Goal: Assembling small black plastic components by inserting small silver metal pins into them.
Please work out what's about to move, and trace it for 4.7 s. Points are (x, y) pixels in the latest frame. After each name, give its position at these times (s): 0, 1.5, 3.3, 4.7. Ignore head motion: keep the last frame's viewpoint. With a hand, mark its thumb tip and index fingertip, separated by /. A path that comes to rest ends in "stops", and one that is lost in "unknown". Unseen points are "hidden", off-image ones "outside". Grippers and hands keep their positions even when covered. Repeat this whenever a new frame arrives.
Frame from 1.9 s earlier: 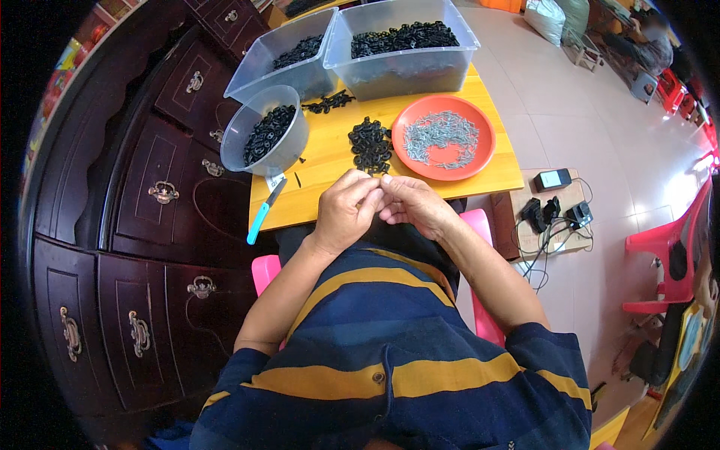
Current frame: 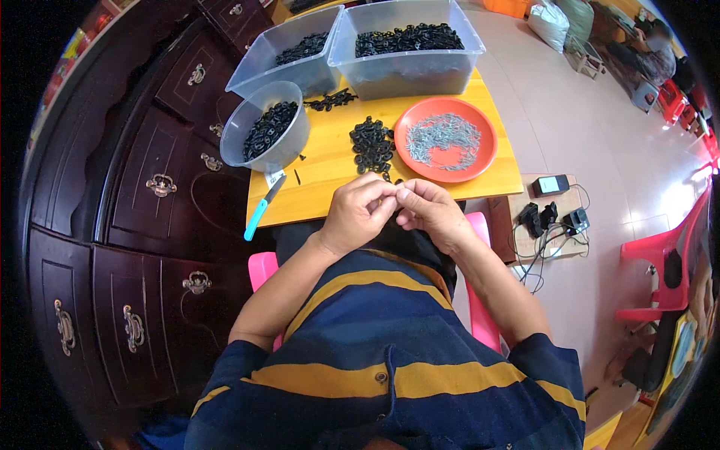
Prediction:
left hand: (390, 195)/(395, 192) (448, 144)/(447, 143) (377, 200)/(375, 192) (382, 205)/(384, 195)
right hand: (400, 192)/(396, 195) (387, 227)/(384, 221) (392, 202)/(392, 190) (391, 209)/(398, 203)

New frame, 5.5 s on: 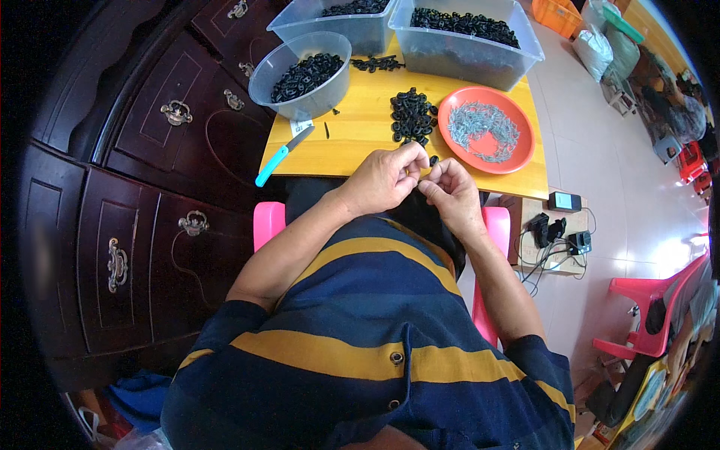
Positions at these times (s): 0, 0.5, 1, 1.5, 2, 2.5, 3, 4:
small black plastic piece: hidden (447, 165) (445, 162) (441, 164) (435, 169) (436, 169) (426, 174) (418, 179)
small black plastic piece: hidden (421, 162) (419, 163) (417, 164) (426, 167) (422, 169) (407, 161) (412, 176)
left hand: (416, 178)/(420, 166) (418, 170)/(420, 156) (416, 165)/(415, 158) (417, 162)/(423, 156) (421, 169)/(427, 161) (423, 176)/(429, 167) (408, 167)/(414, 154) (412, 184)/(421, 169)
right hand: (421, 184)/(433, 179) (452, 163)/(460, 159) (450, 161)/(458, 157) (447, 162)/(453, 157) (443, 168)/(446, 162) (443, 168)/(447, 163) (431, 172)/(436, 165) (422, 179)/(428, 173)

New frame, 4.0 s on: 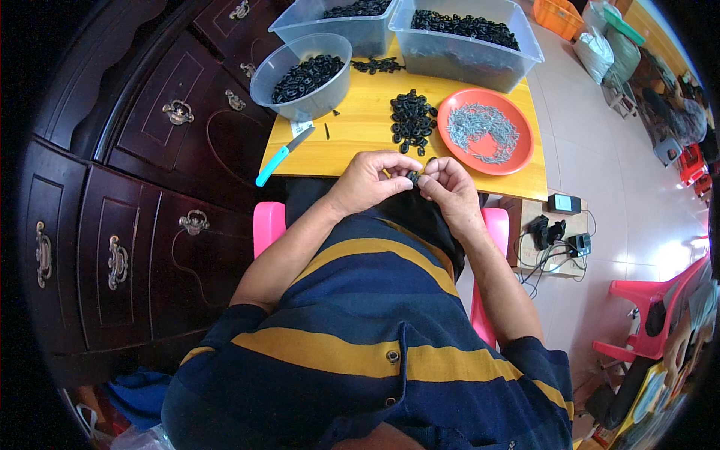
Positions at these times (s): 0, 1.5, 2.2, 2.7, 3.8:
left hand: (411, 184)/(420, 169) (423, 186)/(422, 171) (420, 186)/(420, 172) (422, 186)/(422, 171) (393, 184)/(400, 179)

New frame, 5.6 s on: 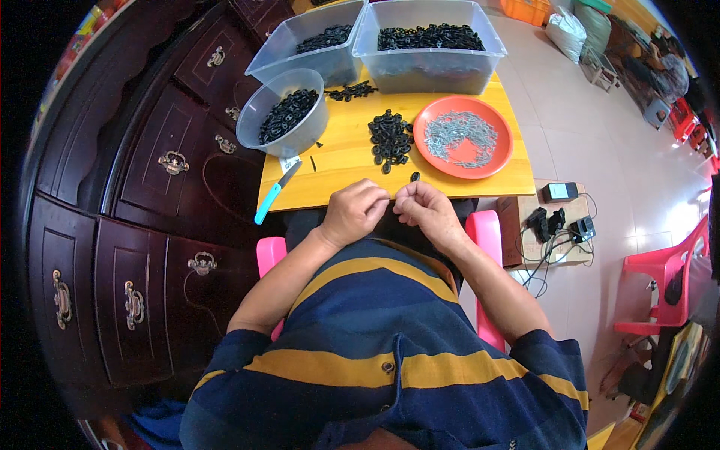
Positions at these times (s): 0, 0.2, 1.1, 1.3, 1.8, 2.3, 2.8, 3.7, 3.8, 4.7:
left hand: (384, 202)/(386, 198) (394, 192)/(395, 188) (467, 148)/(467, 147) (472, 147)/(470, 146) (467, 146)/(465, 139) (448, 144)/(445, 139) (439, 146)/(436, 139) (445, 155)/(447, 149) (447, 154)/(448, 149) (431, 178)/(430, 176)
right hand: (400, 200)/(398, 201) (406, 189)/(401, 193) (386, 229)/(378, 222) (386, 228)/(379, 224) (387, 228)/(380, 223) (412, 193)/(407, 188) (435, 173)/(428, 176) (457, 150)/(452, 156) (458, 150)/(453, 154) (440, 171)/(436, 178)

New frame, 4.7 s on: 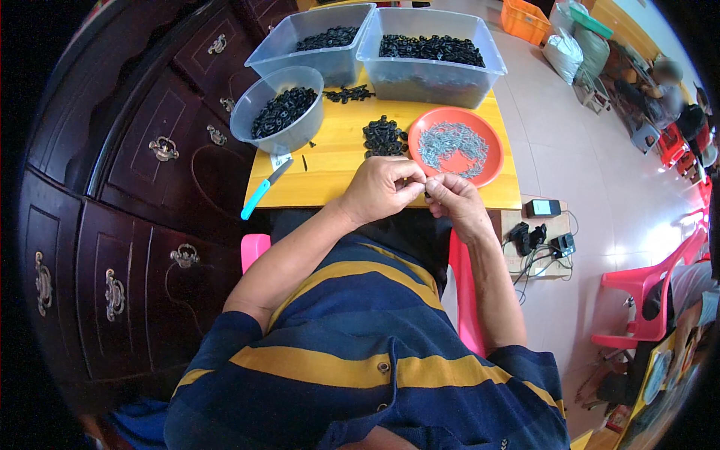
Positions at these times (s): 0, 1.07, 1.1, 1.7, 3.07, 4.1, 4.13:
left hand: (422, 187)/(422, 185) (403, 185)/(399, 190) (403, 187)/(398, 192) (397, 189)/(394, 192) (397, 190)/(396, 191) stops
right hand: (432, 181)/(427, 188) (448, 155)/(452, 157) (451, 153)/(455, 154) (446, 167)/(444, 173) (411, 189)/(409, 183) (415, 190)/(412, 183) (418, 188)/(416, 180)

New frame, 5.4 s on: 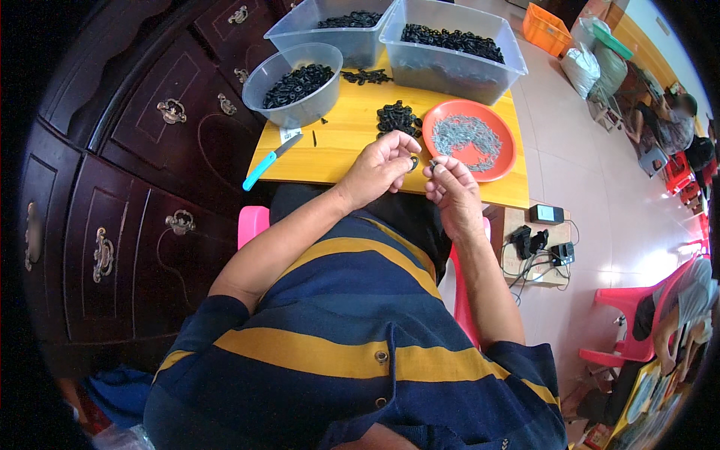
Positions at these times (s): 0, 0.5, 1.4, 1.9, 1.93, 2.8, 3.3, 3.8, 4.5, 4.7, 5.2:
small black plastic piece: (432, 165) (432, 165) (420, 173) (415, 176) (415, 176) (409, 183) (416, 171) (413, 173) stops
small black plastic piece: (413, 162) (419, 172) (407, 170) (409, 173) (409, 172) (407, 181) (414, 170) (409, 173) stops
left hand: (411, 160)/(418, 155) (418, 172)/(425, 167) (405, 167)/(405, 167) (405, 169)/(408, 165) (404, 170)/(409, 166) (408, 171)/(415, 172) (416, 184)/(418, 157) (412, 181)/(412, 167) stops
right hand: (441, 167)/(438, 160) (439, 166)/(434, 159) (427, 171)/(424, 165) (422, 174)/(420, 168) (421, 174)/(420, 168) (415, 177)/(410, 182) (426, 169)/(419, 170) (423, 171)/(416, 174) stops

